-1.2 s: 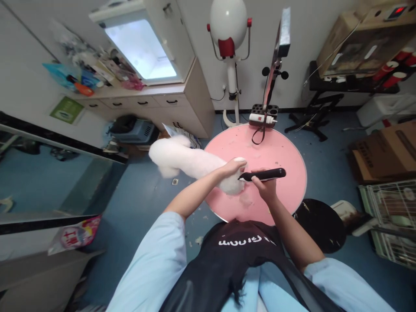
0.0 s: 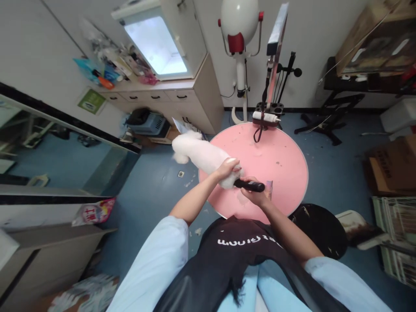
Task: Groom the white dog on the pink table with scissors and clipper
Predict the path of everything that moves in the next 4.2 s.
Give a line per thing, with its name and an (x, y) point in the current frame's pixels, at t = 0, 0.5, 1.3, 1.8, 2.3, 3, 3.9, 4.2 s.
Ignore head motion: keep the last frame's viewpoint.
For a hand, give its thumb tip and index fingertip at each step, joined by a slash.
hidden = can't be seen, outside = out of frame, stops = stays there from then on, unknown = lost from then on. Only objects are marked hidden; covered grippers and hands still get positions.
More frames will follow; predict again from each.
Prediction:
black and silver hair clipper: (250, 185) (243, 198) (227, 135) (216, 151) (219, 172) (243, 171) (252, 183) (229, 162)
fluffy white dog: (205, 157) (210, 151) (216, 165) (216, 169) (209, 167) (216, 172) (222, 179) (219, 177)
left hand: (242, 160)/(234, 168) (237, 159)/(229, 170) (228, 199)/(227, 207) (228, 205)/(228, 214) (225, 209)/(227, 219) (219, 220)/(223, 232) (215, 220)/(222, 223) (217, 201)/(221, 197)
right hand: (243, 191)/(243, 184) (238, 197)/(238, 190) (221, 138)/(227, 138) (211, 154)/(217, 152) (215, 177)/(219, 173) (237, 172)/(239, 171) (248, 188)/(248, 185) (225, 170)/(230, 167)

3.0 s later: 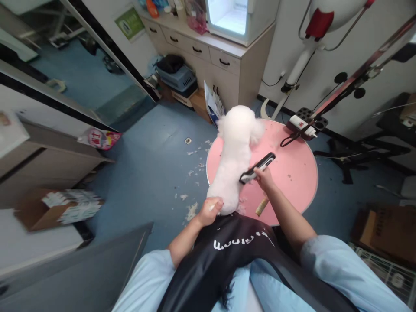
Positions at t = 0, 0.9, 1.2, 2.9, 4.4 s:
black and silver hair clipper: (257, 168) (260, 184) (250, 154) (218, 152) (236, 148)
fluffy white dog: (234, 158) (235, 166) (231, 163) (239, 154) (211, 152)
left hand: (220, 202)/(216, 213) (215, 200)/(217, 204) (221, 184)/(223, 181) (231, 195)/(230, 181) (228, 198)/(219, 170)
right hand: (251, 167)/(253, 166) (254, 186)/(255, 183) (243, 160)/(247, 159) (214, 154)/(219, 149) (232, 149)/(238, 148)

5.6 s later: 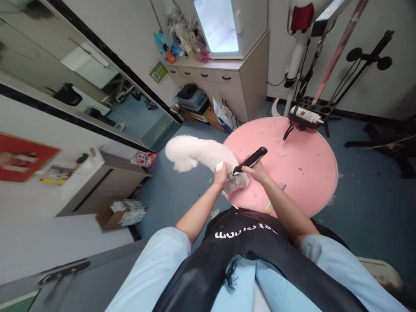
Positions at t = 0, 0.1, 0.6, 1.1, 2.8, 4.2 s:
black and silver hair clipper: (250, 161) (248, 169) (255, 173) (245, 195) (206, 153) (203, 145)
fluffy white dog: (208, 155) (208, 156) (209, 153) (210, 155) (228, 148) hidden
left hand: (226, 161)/(228, 168) (225, 161)/(227, 168) (224, 161)/(226, 166) (225, 161)/(227, 168) (243, 195)/(244, 185) unknown
right hand: (242, 170)/(242, 166) (240, 173)/(241, 168) (241, 182)/(243, 176) (238, 195)/(238, 189) (206, 161)/(209, 157) (201, 157)/(208, 151)

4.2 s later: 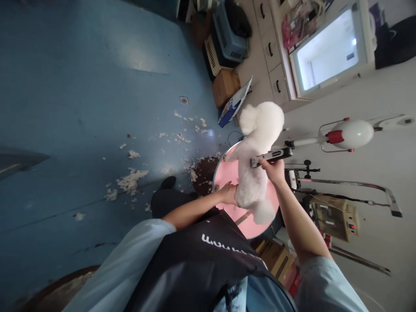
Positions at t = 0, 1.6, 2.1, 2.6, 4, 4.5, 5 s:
black and silver hair clipper: (272, 157) (250, 138) (243, 173) (251, 162) (256, 141) (248, 140) (248, 154)
fluffy white dog: hidden (259, 169) (251, 161) (259, 157) (281, 161) hidden hidden
right hand: (257, 161)/(262, 160) (239, 140)/(245, 138) (234, 170)/(237, 167) (247, 152)/(247, 158) (255, 133)/(258, 140) (249, 138)/(253, 144) (251, 145)/(255, 151)

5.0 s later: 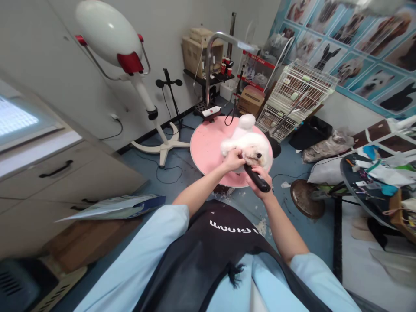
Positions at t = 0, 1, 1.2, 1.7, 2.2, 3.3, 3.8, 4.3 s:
black and silver hair clipper: (257, 179) (227, 176) (243, 175) (230, 172) (237, 188) (248, 190) (251, 162) (245, 160)
fluffy white dog: hidden (246, 144) (247, 144) (246, 143) (241, 152) hidden (241, 141) (239, 134)
right hand: (243, 179)/(245, 171) (225, 171)/(229, 169) (231, 169)/(235, 166) (224, 170)/(227, 168) (233, 189)/(234, 185) (243, 192)/(243, 188) (243, 167)/(244, 161) (240, 158)/(241, 154)

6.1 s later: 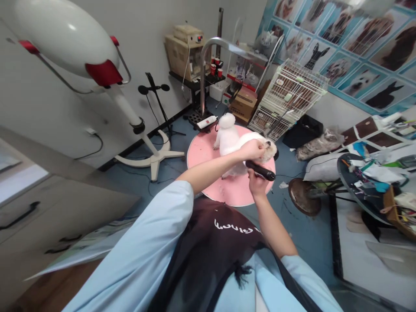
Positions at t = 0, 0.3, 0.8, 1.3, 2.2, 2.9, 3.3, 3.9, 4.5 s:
black and silver hair clipper: hidden (258, 168) (258, 164) (253, 167) (259, 170) (260, 176) (260, 178) (259, 179) (260, 171)
fluffy white dog: (243, 145) (242, 144) (242, 144) (242, 143) (242, 143) (243, 144) (246, 146) (251, 149) (252, 151)
left hand: (261, 152)/(258, 155) (263, 153)/(259, 156) (266, 153)/(262, 158) (267, 153)/(263, 159) (266, 152)/(260, 159) (256, 154)/(252, 158) (252, 153)/(251, 160) (244, 156)/(246, 163) (245, 155)/(249, 160)

